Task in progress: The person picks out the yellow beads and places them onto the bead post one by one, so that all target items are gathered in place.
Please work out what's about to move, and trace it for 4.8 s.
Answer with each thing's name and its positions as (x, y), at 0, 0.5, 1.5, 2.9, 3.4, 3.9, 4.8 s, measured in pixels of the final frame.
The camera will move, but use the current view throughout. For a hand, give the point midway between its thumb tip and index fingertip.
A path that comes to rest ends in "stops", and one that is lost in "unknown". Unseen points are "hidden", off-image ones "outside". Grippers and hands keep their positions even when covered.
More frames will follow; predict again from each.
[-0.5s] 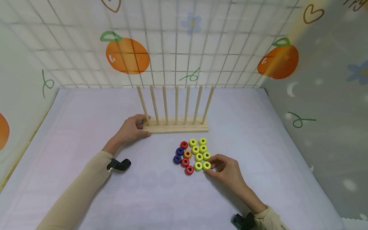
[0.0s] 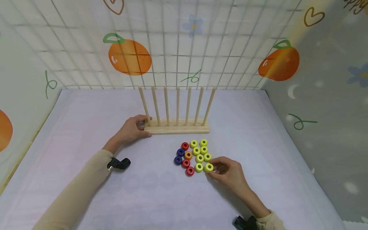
yellow bead: (209, 167) (222, 162) (224, 133) (208, 99) (207, 88) (204, 87) (203, 91)
right hand: (207, 168) (220, 163) (223, 135) (205, 100) (204, 90) (201, 88) (201, 92)

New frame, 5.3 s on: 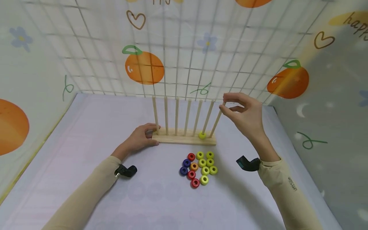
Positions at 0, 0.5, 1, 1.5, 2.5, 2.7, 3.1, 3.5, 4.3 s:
yellow bead: (204, 180) (204, 180) (204, 180) (204, 180) (205, 180) (206, 180) (206, 181) (212, 179) (226, 168)
right hand: (221, 103) (239, 132) (231, 159) (212, 177) (202, 180) (202, 180) (203, 181) (208, 178) (223, 168)

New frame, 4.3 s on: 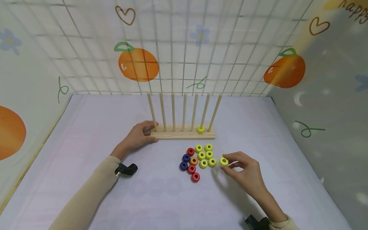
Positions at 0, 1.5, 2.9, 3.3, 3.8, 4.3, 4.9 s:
yellow bead: (224, 162) (220, 135) (219, 105) (216, 99) (211, 97) (212, 94) (200, 127)
right hand: (221, 162) (217, 137) (216, 106) (212, 102) (208, 98) (208, 95) (207, 95)

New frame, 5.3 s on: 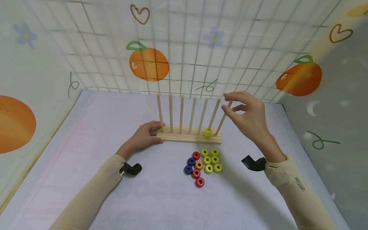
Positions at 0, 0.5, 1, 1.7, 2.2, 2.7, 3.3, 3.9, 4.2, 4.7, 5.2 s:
yellow bead: (218, 168) (218, 168) (218, 168) (218, 168) (218, 168) (218, 168) (216, 167) (216, 167) (217, 167) (218, 164) (223, 158)
right hand: (222, 102) (236, 124) (240, 141) (233, 157) (224, 163) (219, 166) (215, 167) (215, 167) (215, 167) (218, 165) (221, 159)

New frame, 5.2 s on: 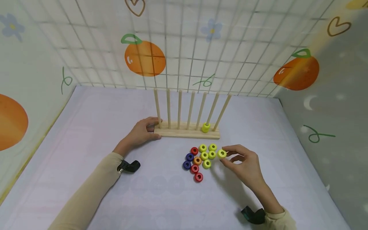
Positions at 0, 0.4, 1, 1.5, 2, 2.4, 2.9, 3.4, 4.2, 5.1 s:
yellow bead: (222, 154) (224, 148) (223, 139) (224, 129) (224, 119) (224, 109) (223, 101) (221, 96) (219, 94) (208, 123)
right hand: (220, 154) (222, 149) (221, 141) (222, 131) (222, 121) (223, 111) (222, 102) (219, 97) (218, 94) (225, 104)

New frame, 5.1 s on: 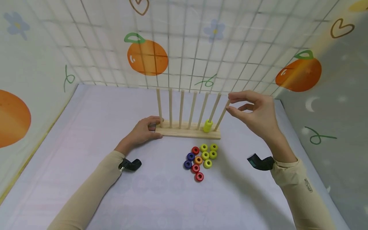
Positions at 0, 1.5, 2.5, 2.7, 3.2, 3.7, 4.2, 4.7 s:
yellow bead: (214, 148) (214, 148) (214, 148) (214, 148) (215, 148) (218, 147) (221, 144) (224, 139)
right hand: (227, 104) (219, 147) (212, 148) (212, 148) (213, 148) (215, 148) (220, 145) (221, 140)

